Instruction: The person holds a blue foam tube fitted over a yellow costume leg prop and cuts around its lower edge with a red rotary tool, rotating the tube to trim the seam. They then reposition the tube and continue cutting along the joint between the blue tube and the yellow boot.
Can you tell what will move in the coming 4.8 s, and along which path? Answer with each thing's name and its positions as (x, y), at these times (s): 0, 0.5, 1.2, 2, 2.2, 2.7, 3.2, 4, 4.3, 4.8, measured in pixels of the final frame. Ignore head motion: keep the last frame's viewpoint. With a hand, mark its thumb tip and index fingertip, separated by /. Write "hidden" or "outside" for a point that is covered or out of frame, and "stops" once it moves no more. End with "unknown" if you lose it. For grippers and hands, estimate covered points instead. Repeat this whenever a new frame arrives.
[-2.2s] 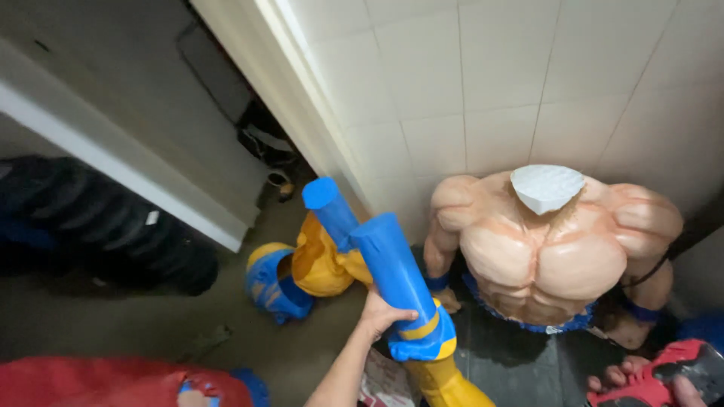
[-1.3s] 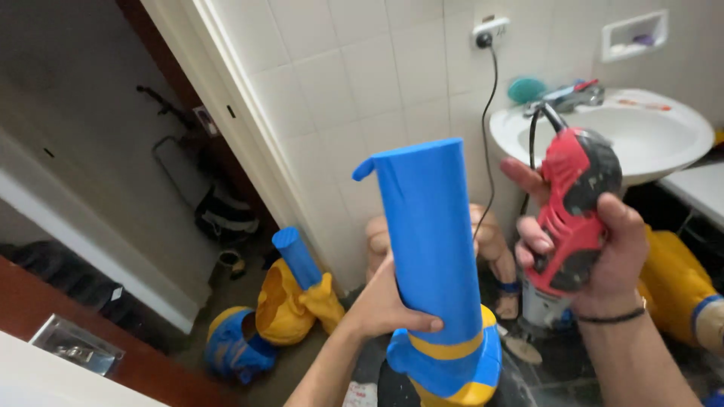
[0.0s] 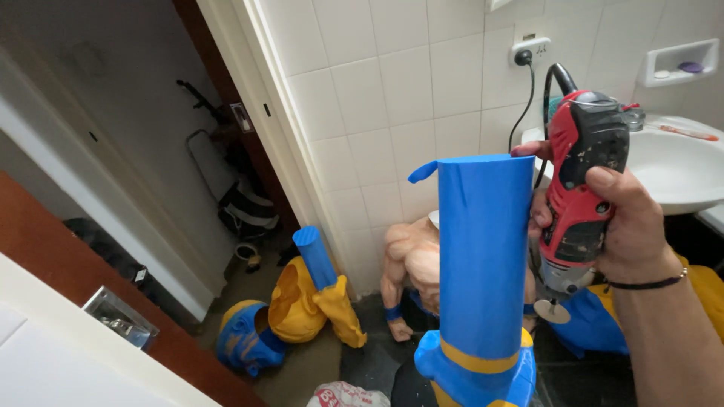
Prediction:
yellow boot prop with blue tube: (482, 317) (504, 297) (492, 249) (508, 255) (509, 255) (516, 254) (521, 254) (528, 253) stops
red rotary tool: (580, 194) (631, 160) (656, 205) (680, 222) (682, 225) (697, 228) (710, 233) outside outside outside
left hand: (426, 232)/(404, 258) (503, 298)/(494, 236) (464, 212)/(461, 188) (479, 192)/(479, 175) (483, 190)/(481, 173) (492, 186)/(484, 169) (501, 183)/(484, 166) (512, 178)/(481, 162) stops
right hand: (596, 173)/(526, 148) (677, 114)/(562, 105) (723, 167)/(669, 172) outside/(687, 200) outside/(686, 204) outside/(698, 206) outside/(710, 211) outside/(717, 216) outside/(712, 222) outside/(707, 230)

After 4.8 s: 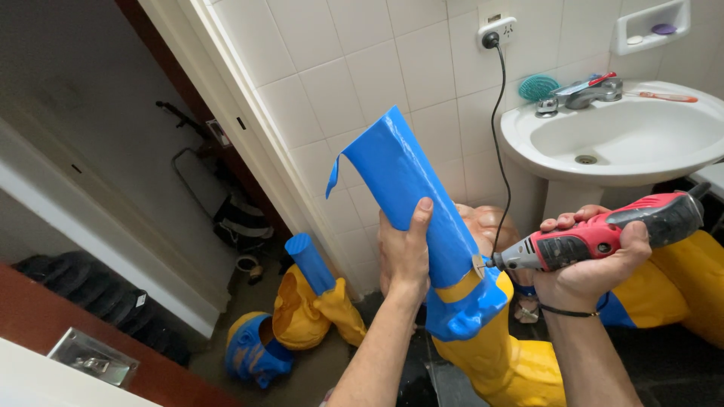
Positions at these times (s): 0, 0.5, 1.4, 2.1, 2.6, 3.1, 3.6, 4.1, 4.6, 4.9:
left hand: (427, 200)/(405, 191) (427, 198)/(400, 194) (401, 203)/(394, 197) (408, 202)/(391, 197) (413, 204)/(387, 198) (423, 201)/(396, 201) (425, 205)/(398, 201) (422, 207)/(395, 197) (427, 213)/(402, 206) (419, 216)/(402, 199)
right hand: (639, 230)/(585, 226) (639, 232)/(585, 229) (638, 235)/(584, 230) (642, 236)/(585, 231) (639, 243)/(580, 236) (643, 248)/(584, 240) (645, 217)/(592, 218) (647, 224)/(596, 225) (643, 211)/(597, 212) (646, 218)/(595, 223)

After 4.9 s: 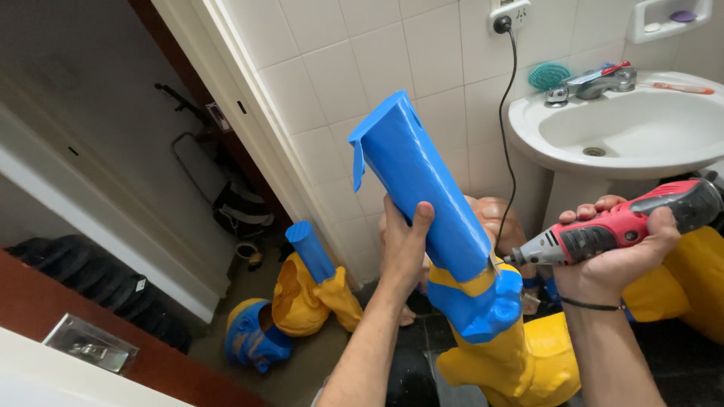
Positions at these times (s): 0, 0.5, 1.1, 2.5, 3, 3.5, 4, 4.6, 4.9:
red rotary tool: (615, 226) (618, 244) (623, 250) (630, 246) (625, 262) (624, 265) (621, 275) (618, 279) (629, 254)
left hand: (427, 208)/(409, 189) (425, 218)/(407, 174) (425, 207)/(416, 184) (456, 198)/(411, 184) (457, 194)/(408, 184) (458, 193)/(408, 183) (459, 192)/(406, 184) (459, 193)/(407, 182) (449, 197)/(408, 184)
right hand: (663, 217)/(608, 220) (668, 239)/(609, 236) (681, 251)/(620, 241) (696, 248)/(626, 237) (684, 269)/(617, 253) (689, 280)/(620, 254) (681, 291)/(624, 258) (676, 296)/(614, 266) (690, 259)/(622, 245)

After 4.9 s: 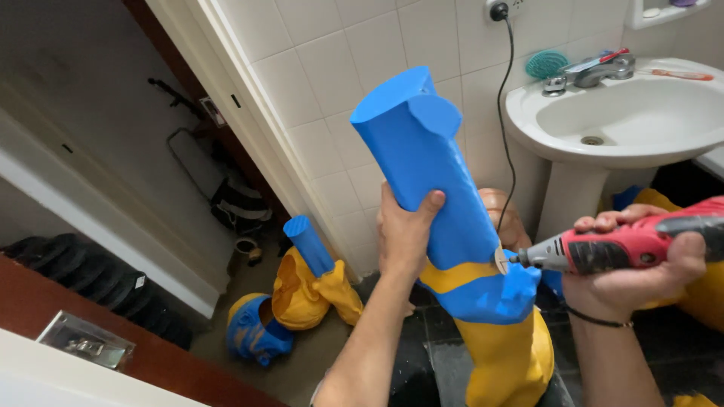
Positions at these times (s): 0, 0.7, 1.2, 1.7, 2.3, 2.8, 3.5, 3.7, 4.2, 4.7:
yellow boot prop with blue tube: (463, 244) (457, 250) (451, 257) (452, 262) (456, 258) (456, 253) (453, 252) (456, 253) stops
red rotary tool: (631, 244) (622, 234) (610, 222) (604, 214) (619, 235) (618, 249) (630, 246) (629, 246) (620, 245) (615, 244)
left hand: (447, 191)/(405, 178) (402, 212)/(419, 184) (375, 219)/(414, 192) (373, 223)/(417, 189) (382, 218)/(400, 185) (394, 211)/(412, 183) (421, 195)/(406, 173) (429, 195)/(401, 174) (439, 194)/(401, 176) (443, 191)/(404, 178)
right hand: (694, 249)/(624, 235) (675, 227)/(613, 224) (657, 215)/(603, 215) (650, 199)/(599, 206) (674, 228)/(612, 229) (674, 247)/(614, 237) (689, 246)/(624, 241) (688, 246)/(625, 238) (677, 243)/(617, 234) (667, 244)/(605, 238)

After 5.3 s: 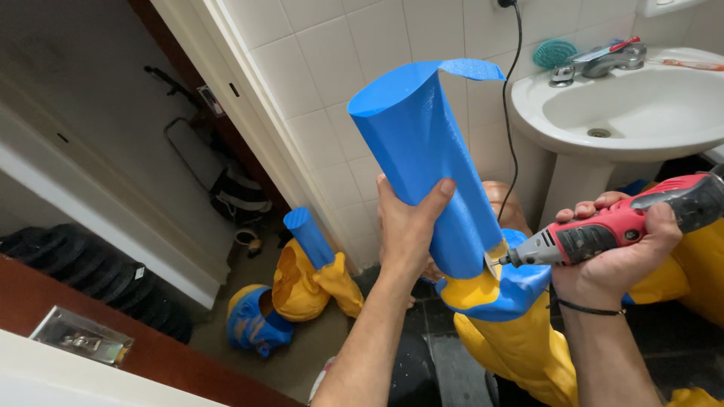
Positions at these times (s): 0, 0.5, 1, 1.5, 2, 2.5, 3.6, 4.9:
red rotary tool: (617, 223) (615, 228) (625, 229) (628, 238) (634, 242) (637, 242) (639, 246) (638, 250)
left hand: (451, 181)/(406, 169) (450, 175)/(407, 174) (433, 173)/(402, 164) (436, 179)/(397, 163) (447, 177)/(399, 165) (452, 180)/(396, 174) (446, 183)/(389, 167) (466, 182)/(387, 165)
right hand: (661, 213)/(608, 216) (661, 221)/(607, 221) (677, 220)/(619, 217) (680, 229)/(623, 221) (695, 238)/(635, 231) (699, 241)/(640, 229) (699, 245)/(640, 231) (706, 256)/(642, 240)

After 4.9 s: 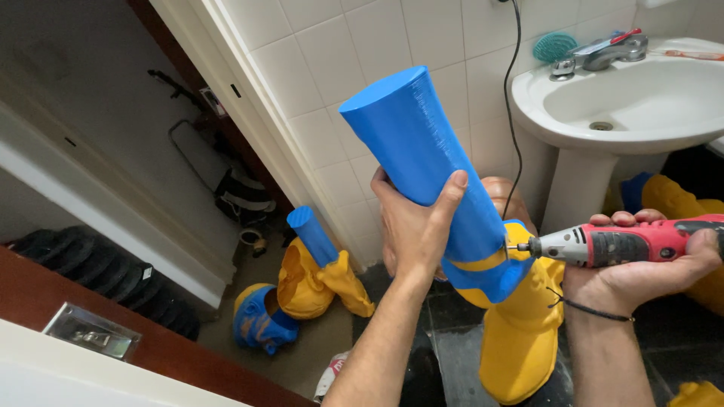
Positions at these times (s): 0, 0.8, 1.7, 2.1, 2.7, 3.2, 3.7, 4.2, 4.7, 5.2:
red rotary tool: (640, 241) (640, 243) (633, 238) (633, 236) (629, 239) (632, 237) (621, 242) (632, 239) (618, 244) (637, 235)
left hand: (464, 177)/(385, 162) (455, 179)/(397, 156) (447, 173)/(391, 158) (448, 169)/(388, 157) (448, 165)/(389, 159) (454, 166)/(391, 162) (453, 165)/(385, 162) (455, 166)/(382, 165) (462, 169)/(383, 169) (463, 172)/(390, 164)
right hand: (710, 245)/(644, 231) (715, 250)/(643, 235) (704, 233)/(634, 215) (704, 229)/(635, 213) (692, 233)/(628, 218) (695, 232)/(629, 215) (676, 239)/(614, 221) (688, 235)/(628, 215) (671, 242)/(615, 220) (697, 231)/(632, 213)

